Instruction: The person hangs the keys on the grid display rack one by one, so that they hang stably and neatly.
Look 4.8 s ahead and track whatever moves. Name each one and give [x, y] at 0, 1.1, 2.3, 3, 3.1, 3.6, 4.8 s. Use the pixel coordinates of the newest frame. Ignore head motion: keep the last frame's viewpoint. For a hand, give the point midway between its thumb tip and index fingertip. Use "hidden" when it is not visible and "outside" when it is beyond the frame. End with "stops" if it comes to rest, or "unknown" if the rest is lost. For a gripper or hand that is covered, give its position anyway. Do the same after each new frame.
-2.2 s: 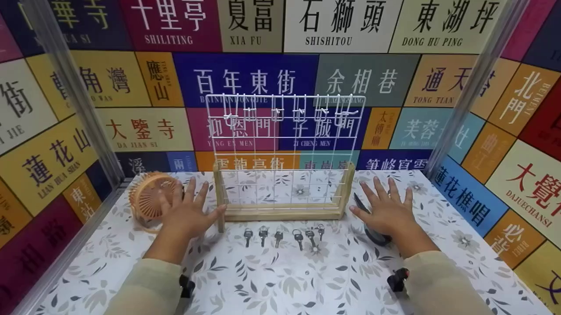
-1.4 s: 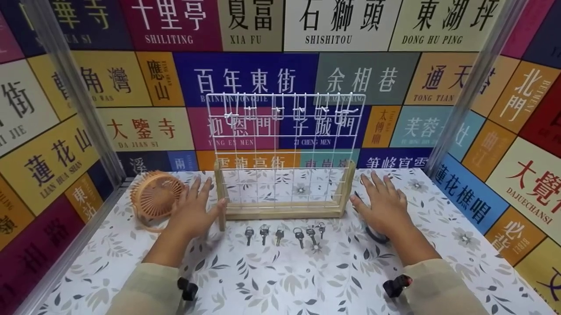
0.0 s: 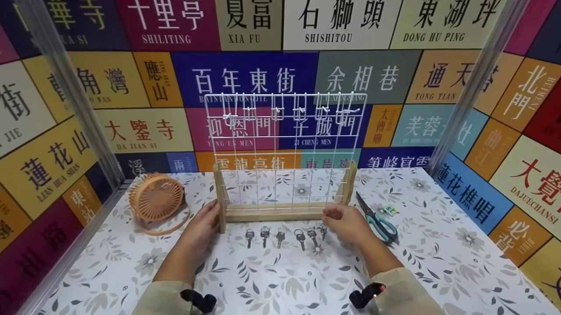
small metal key with ring: [323, 232] [325, 232] [253, 168] [231, 130] [231, 130] [232, 128] [234, 123]
right hand: [328, 211] [330, 221] [254, 150] [232, 116] [230, 114] [236, 118] [318, 193]

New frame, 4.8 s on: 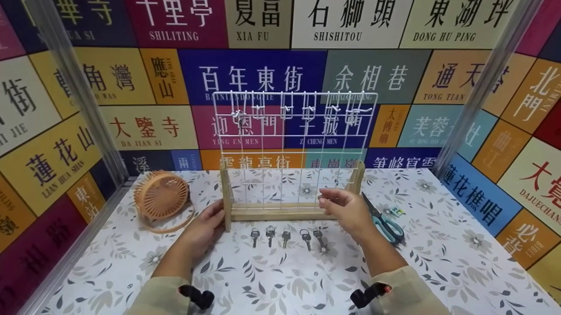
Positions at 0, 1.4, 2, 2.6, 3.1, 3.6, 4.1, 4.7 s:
small metal key with ring: [319, 236] [320, 236] [314, 220] [303, 198] [282, 157] [260, 126] [257, 121] [257, 121]
right hand: [325, 193] [320, 225] [322, 207] [310, 184] [290, 143] [271, 114] [266, 106] [266, 108]

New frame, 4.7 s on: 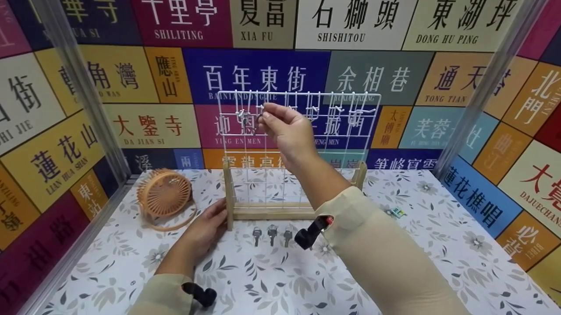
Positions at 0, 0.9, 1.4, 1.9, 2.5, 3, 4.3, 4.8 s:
small metal key with ring: [308, 237] [308, 237] [308, 237] [308, 237] [308, 237] [310, 238] [305, 189] [304, 153]
right hand: [270, 107] [312, 175] [314, 196] [311, 216] [309, 226] [311, 225] [311, 174] [308, 139]

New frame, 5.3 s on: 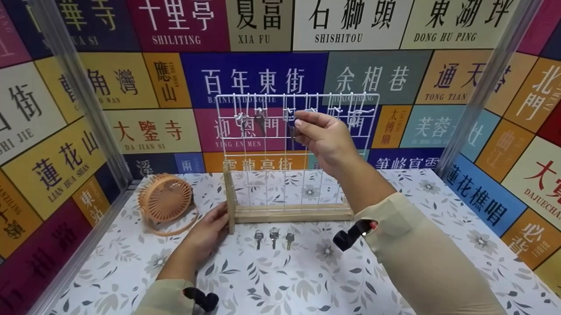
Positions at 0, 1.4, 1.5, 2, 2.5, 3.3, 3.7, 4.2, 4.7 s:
right hand: [302, 116] [299, 109] [299, 109] [298, 112] [301, 142] [297, 202] [296, 215] [295, 226] [295, 223]

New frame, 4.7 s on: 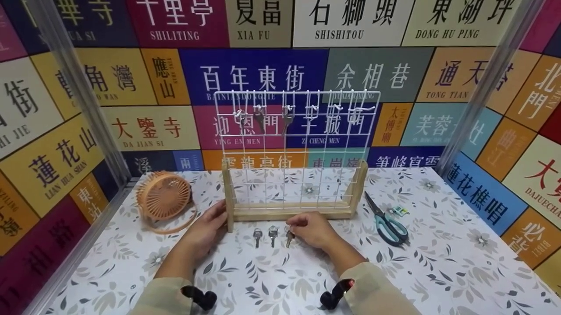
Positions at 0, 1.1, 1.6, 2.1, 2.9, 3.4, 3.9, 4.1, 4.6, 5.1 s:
small brass-toned key with ring: [290, 236] [318, 167] [319, 131] [314, 124] [312, 119] stops
right hand: [294, 221] [325, 150] [329, 115] [327, 107] [326, 121] [323, 147] [302, 181] [288, 193] [276, 210] [278, 223]

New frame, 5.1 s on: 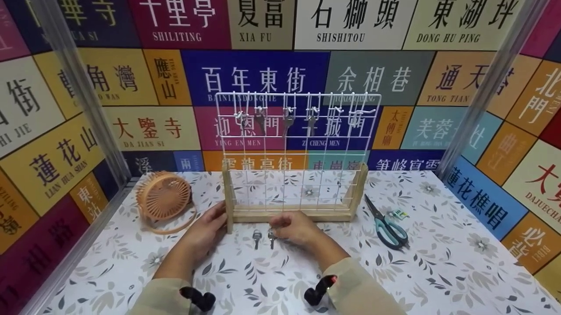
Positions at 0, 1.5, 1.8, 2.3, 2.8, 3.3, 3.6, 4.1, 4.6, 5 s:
small silver key with ring: [272, 237] [285, 202] [311, 185] [334, 154] [343, 131] [339, 125] stops
right hand: [277, 224] [293, 189] [318, 169] [342, 139] [353, 114] [351, 107] [350, 107] [340, 129] [309, 171] [287, 195]

